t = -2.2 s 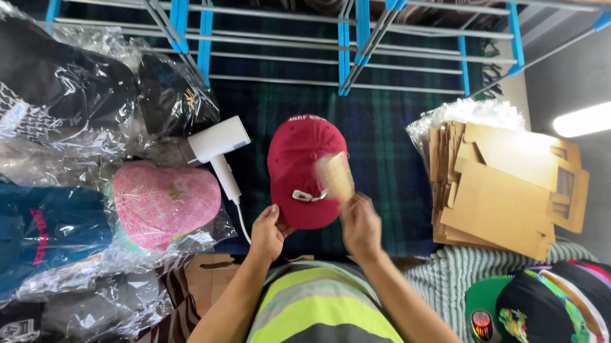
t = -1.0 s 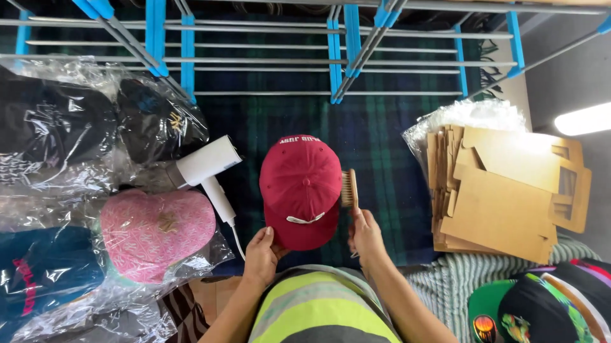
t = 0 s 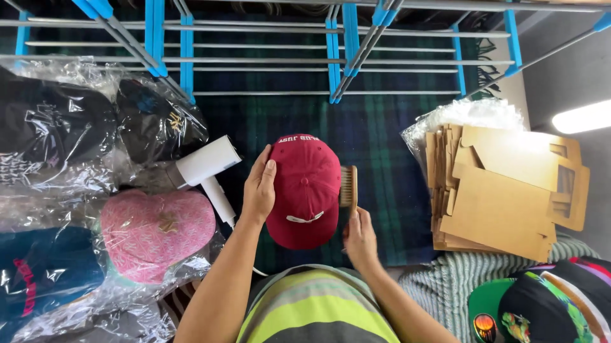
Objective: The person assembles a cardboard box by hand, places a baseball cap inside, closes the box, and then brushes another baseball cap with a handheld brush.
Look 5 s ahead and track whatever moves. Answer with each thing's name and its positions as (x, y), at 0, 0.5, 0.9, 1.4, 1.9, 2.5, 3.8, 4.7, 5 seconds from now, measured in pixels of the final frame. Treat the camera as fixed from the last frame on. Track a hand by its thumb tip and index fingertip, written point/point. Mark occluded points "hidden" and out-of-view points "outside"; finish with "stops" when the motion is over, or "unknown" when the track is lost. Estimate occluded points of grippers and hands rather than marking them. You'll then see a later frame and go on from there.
wooden handheld brush: (350, 189) (336, 152) (356, 182) (313, 165) (334, 148) (263, 134) (262, 187) (296, 132) (299, 148)
left hand: (272, 162)/(271, 147) (271, 159)/(272, 145) (271, 161)/(272, 147) (334, 199)/(308, 164) (321, 148)/(322, 141) (261, 138)/(262, 131) (251, 212)/(243, 194) (292, 134)/(287, 133) (274, 160)/(273, 142)
right hand: (357, 212)/(351, 208) (348, 161)/(345, 167) (362, 209)/(358, 204) (324, 207)/(332, 189) (319, 207)/(319, 200) (313, 178)/(319, 157) (315, 164)/(322, 147) (315, 179)/(331, 162) (318, 168)/(327, 157)

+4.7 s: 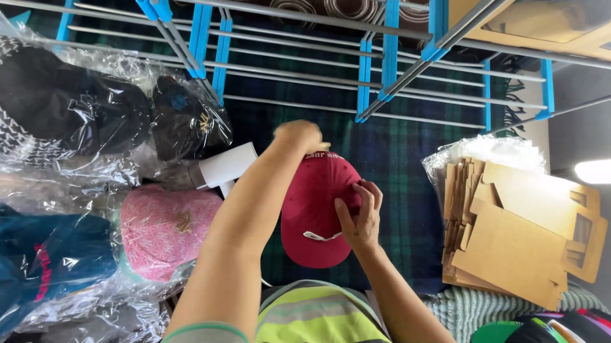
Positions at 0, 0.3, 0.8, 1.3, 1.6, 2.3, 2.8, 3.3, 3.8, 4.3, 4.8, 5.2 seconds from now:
wooden handheld brush: (322, 147) (328, 167) (263, 215) (278, 227) (273, 234) (292, 268) (374, 251) (376, 245) (349, 252) (334, 261) (313, 253) (326, 246)
left hand: (318, 148)/(313, 147) (302, 175)/(302, 157) (267, 238)/(258, 220) (276, 244)/(264, 229) (287, 256)/(278, 248) (248, 235)/(283, 232) (287, 232)/(289, 229) (284, 232)/(287, 232) (289, 236)/(294, 233) stops
right hand: (337, 198)/(356, 182) (342, 187)/(352, 177) (343, 181)/(349, 162) (346, 183)/(354, 166) (289, 293)/(290, 266) (312, 274)/(318, 265) (379, 273)/(385, 264) (380, 267)/(386, 260) (367, 260)/(370, 258) (359, 266)/(363, 264) (340, 257)/(349, 255) (347, 258)/(352, 252)

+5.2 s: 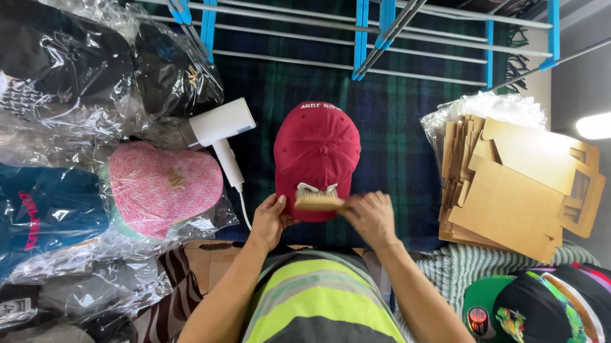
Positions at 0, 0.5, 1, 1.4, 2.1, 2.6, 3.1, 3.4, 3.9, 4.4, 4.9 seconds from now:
wooden handheld brush: (321, 201) (366, 143) (349, 195) (385, 186) (366, 127) (373, 177) (360, 196) (389, 177) (362, 175) (362, 118) (372, 164)
right hand: (343, 212)/(348, 206) (369, 174)/(378, 179) (367, 205)/(376, 203) (387, 204)/(397, 201) (370, 160)/(370, 174) (371, 204)/(366, 214) (378, 209)/(385, 206) (393, 200)/(401, 198) (371, 194)/(360, 207) (370, 142)/(367, 156) (376, 189)/(367, 197)

